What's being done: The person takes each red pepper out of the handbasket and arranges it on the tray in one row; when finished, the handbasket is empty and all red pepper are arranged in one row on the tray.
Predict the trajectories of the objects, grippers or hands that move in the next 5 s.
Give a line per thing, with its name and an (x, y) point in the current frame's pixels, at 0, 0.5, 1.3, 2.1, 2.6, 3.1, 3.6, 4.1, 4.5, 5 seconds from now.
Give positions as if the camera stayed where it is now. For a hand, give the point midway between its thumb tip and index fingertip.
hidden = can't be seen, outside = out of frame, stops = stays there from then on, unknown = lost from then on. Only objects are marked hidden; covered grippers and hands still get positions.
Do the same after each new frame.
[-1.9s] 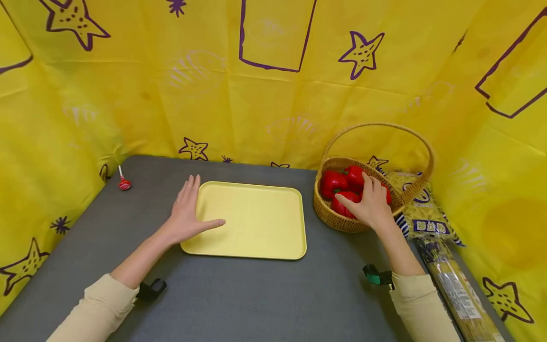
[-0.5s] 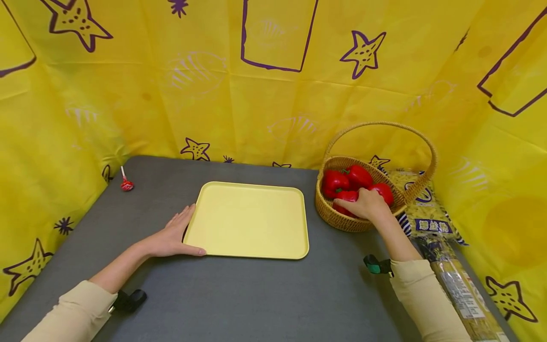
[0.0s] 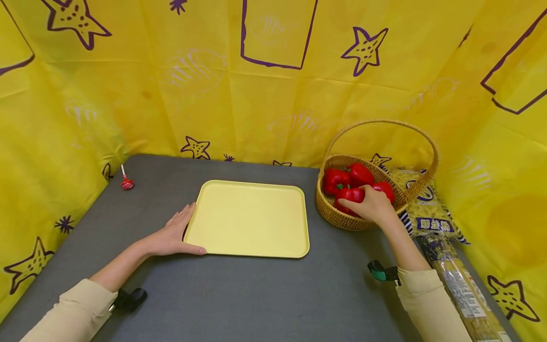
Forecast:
red bell pepper: (350, 200) (349, 195) (340, 183) (310, 183) (290, 191) (272, 195) (255, 199) (243, 201) (231, 202) (219, 203)
right hand: (350, 196) (349, 188) (341, 182) (310, 184) (289, 192) (271, 197) (252, 200) (240, 201) (229, 202) (217, 203)

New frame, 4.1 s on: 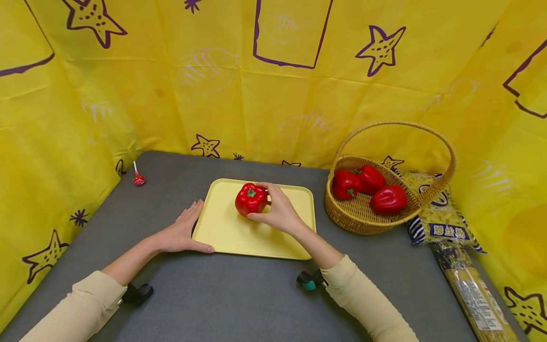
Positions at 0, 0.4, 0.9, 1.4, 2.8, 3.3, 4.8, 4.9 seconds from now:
red bell pepper: (251, 200) (240, 201) (228, 202) (220, 200) stops
right hand: (249, 201) (238, 201) (225, 202) (217, 199) (220, 196) (242, 195) (323, 182) (326, 182)

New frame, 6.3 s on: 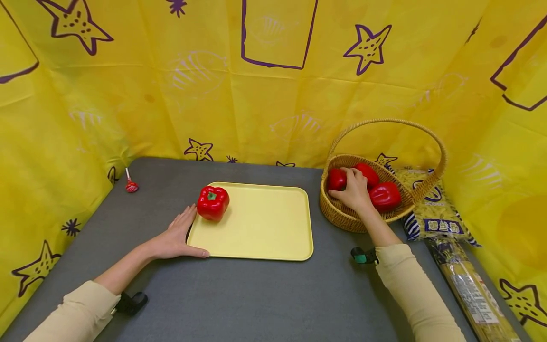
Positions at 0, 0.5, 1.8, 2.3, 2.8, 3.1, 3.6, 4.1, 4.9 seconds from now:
red bell pepper: (338, 180) (338, 180) (341, 185) (342, 185) (340, 185) (336, 185) (322, 187) (307, 192) (289, 202)
right hand: (335, 180) (335, 180) (340, 183) (341, 183) (339, 183) (335, 183) (320, 186) (303, 192) (284, 203)

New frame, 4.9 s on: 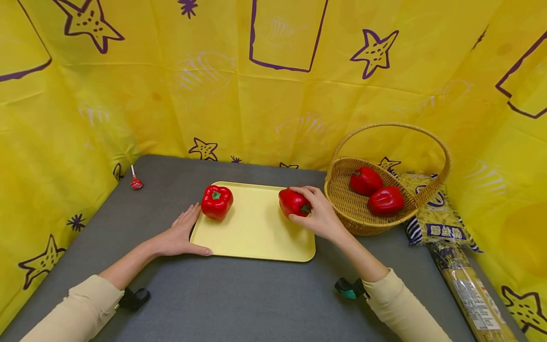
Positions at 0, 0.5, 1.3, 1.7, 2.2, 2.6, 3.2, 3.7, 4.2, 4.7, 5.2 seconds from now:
red bell pepper: (294, 202) (284, 207) (269, 209) (264, 210) (258, 211) (254, 210) (248, 209) (245, 207) stops
right hand: (287, 204) (281, 206) (266, 209) (260, 210) (253, 209) (250, 207) (244, 204) (242, 204) (242, 203) (242, 202) (255, 197)

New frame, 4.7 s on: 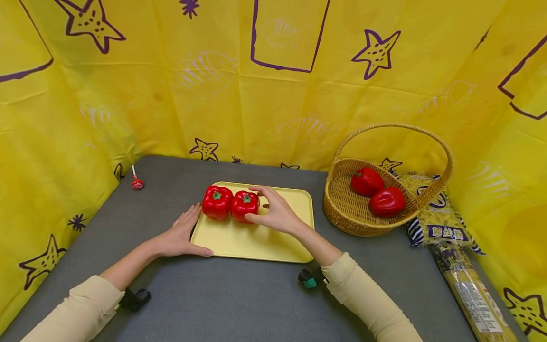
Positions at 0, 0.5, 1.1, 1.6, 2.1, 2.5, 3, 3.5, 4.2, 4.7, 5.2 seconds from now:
right hand: (243, 203) (256, 198) (281, 188) (310, 184) (333, 184) (347, 182) (352, 179) (357, 174) (363, 172) stops

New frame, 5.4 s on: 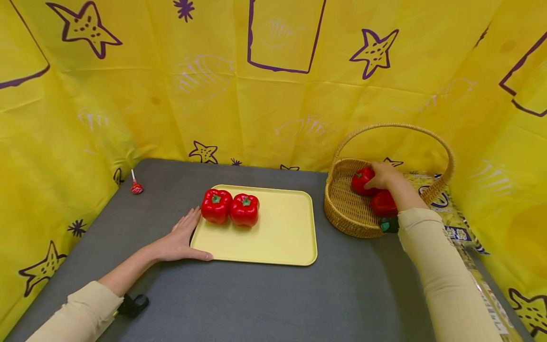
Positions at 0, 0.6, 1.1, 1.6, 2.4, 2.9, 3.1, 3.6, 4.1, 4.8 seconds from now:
red bell pepper: (364, 181) (360, 180) (355, 179) (349, 182) (347, 187) (345, 188) (342, 188) (333, 187) (320, 195) (300, 206)
right hand: (366, 175) (361, 174) (356, 174) (353, 177) (353, 183) (350, 184) (347, 184) (339, 184) (325, 191) (304, 203)

